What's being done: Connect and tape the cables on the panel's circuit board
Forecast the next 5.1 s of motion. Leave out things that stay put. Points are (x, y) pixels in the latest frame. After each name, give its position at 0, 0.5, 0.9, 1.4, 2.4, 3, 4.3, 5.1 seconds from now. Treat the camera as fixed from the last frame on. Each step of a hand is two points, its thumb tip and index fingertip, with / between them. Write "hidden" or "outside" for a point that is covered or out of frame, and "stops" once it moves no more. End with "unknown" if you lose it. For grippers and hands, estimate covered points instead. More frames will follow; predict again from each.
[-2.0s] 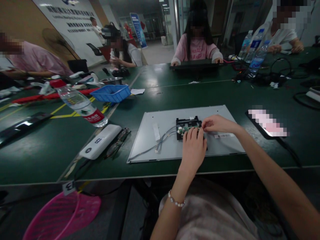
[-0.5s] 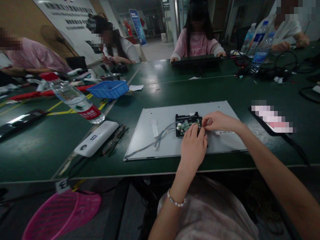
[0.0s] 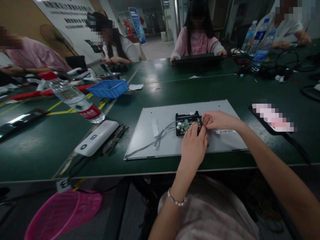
long white tape strip: (155, 127) (155, 127) (155, 127) (155, 127) (155, 127) (155, 127) (159, 131) (163, 134)
left hand: (205, 136)/(206, 128) (205, 136)/(205, 124) (206, 137)/(206, 128) (205, 137)/(205, 127) (204, 137)/(207, 128) (156, 122)/(157, 113) (158, 134)/(160, 126) (163, 138)/(164, 129)
right hand: (208, 127)/(202, 123) (207, 125)/(203, 122) (207, 126)/(203, 124) (206, 120)/(204, 120) (207, 128)/(204, 128) (205, 123)/(204, 126) (166, 158)/(162, 143) (165, 163)/(163, 147)

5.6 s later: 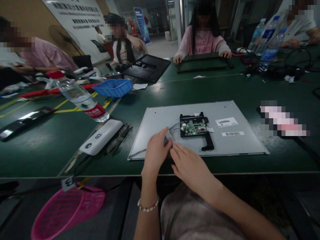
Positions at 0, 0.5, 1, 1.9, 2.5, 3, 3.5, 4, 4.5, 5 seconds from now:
long white tape strip: (169, 135) (169, 135) (168, 137) (167, 134) (167, 134) (167, 133) (162, 123) (162, 123) hidden hidden
short white tape piece: (210, 130) (210, 130) (210, 130) (213, 127) (218, 123) stops
left hand: (171, 139)/(169, 128) (170, 138)/(170, 129) (165, 139)/(166, 131) (172, 142)/(173, 135) (170, 146)/(172, 143) (168, 144)/(171, 144) (158, 131)/(161, 130) (160, 133)/(162, 130) (190, 116)/(193, 114) (196, 115)/(197, 112)
right hand: (174, 164)/(169, 151) (175, 158)/(169, 154) (218, 133)/(212, 130) (213, 126)/(213, 128) (220, 118)/(219, 120) (220, 117)/(219, 119) (220, 115)/(217, 115) (217, 124)/(213, 121) stops

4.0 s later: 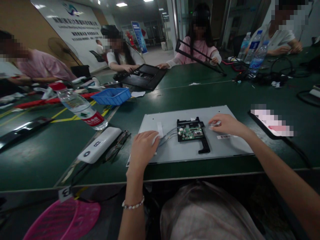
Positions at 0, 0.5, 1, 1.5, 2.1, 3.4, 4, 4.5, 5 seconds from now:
left hand: (158, 138)/(161, 136) (187, 121)/(189, 119) (193, 120)/(194, 117) (191, 114)/(192, 116) (188, 117)/(187, 113) (182, 142)/(183, 117) stops
right hand: (212, 128)/(209, 126) (212, 127)/(210, 128) (212, 126)/(210, 127) (213, 126)/(211, 127) (213, 124)/(210, 123) (207, 118)/(206, 119) (206, 114)/(204, 116) (194, 120)/(194, 122) (194, 120)/(193, 122)

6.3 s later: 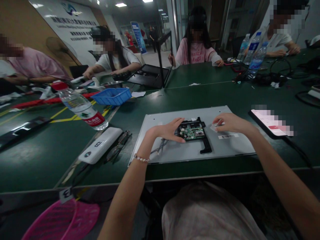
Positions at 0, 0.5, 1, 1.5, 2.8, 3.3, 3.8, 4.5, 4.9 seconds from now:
short white tape piece: (214, 127) (214, 128) (209, 126) (206, 131) (208, 132) (209, 130) hidden hidden hidden
left hand: (184, 143)/(185, 118) (183, 143)/(184, 118) (195, 137)/(199, 120) (201, 137)/(208, 128) (193, 123)/(197, 117) (196, 128)/(201, 123) (204, 140)/(210, 132) (202, 140)/(209, 135) (202, 140)/(209, 135)
right hand: (216, 129)/(214, 125) (217, 129)/(214, 127) (210, 126)/(204, 126) (209, 131)/(204, 128) (209, 130)/(207, 129) (210, 130)/(209, 131) (209, 131)/(206, 131) (209, 133)/(205, 132) (209, 133)/(206, 132)

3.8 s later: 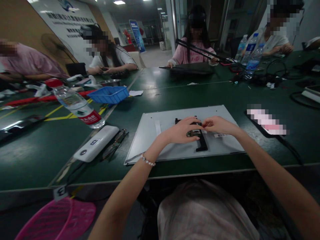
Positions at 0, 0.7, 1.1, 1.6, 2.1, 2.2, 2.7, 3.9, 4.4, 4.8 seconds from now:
long white tape strip: (158, 127) (158, 127) (158, 127) (158, 127) (158, 127) (158, 127) hidden (161, 127) (162, 137) (161, 137)
left hand: (199, 139)/(205, 131) (198, 139)/(204, 134) (197, 139)/(204, 134) (197, 139)/(204, 133) (197, 140)/(204, 133) (197, 140)/(203, 133) (188, 127)/(194, 119) (156, 120)/(157, 121) (161, 126)/(160, 124) (163, 140)/(165, 136)
right hand: (205, 130)/(202, 130) (205, 132)/(202, 131) (205, 132)/(202, 131) (205, 127)/(203, 127) (206, 131)/(202, 130) (205, 132)/(202, 131) (205, 126)/(203, 127) (205, 120)/(201, 120) (195, 125)/(189, 122) (170, 155)/(165, 148)

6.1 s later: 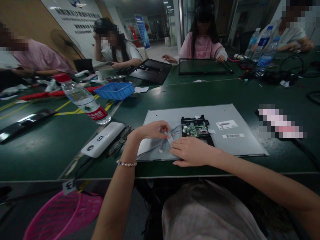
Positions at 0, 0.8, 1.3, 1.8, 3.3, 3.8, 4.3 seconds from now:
long white tape strip: (170, 139) (170, 139) (170, 137) (170, 138) (163, 131) (163, 131) hidden
left hand: (168, 138)/(168, 133) (170, 138)/(168, 132) (166, 125)/(167, 121) (168, 131)/(170, 128) (164, 119)/(167, 112) (189, 127)/(191, 109) (188, 137)/(187, 116)
right hand: (174, 164)/(173, 153) (176, 164)/(175, 157) (187, 135)/(179, 130) (204, 113)/(199, 111) (210, 112)/(207, 113) (209, 117)/(207, 117) (202, 110)/(199, 110)

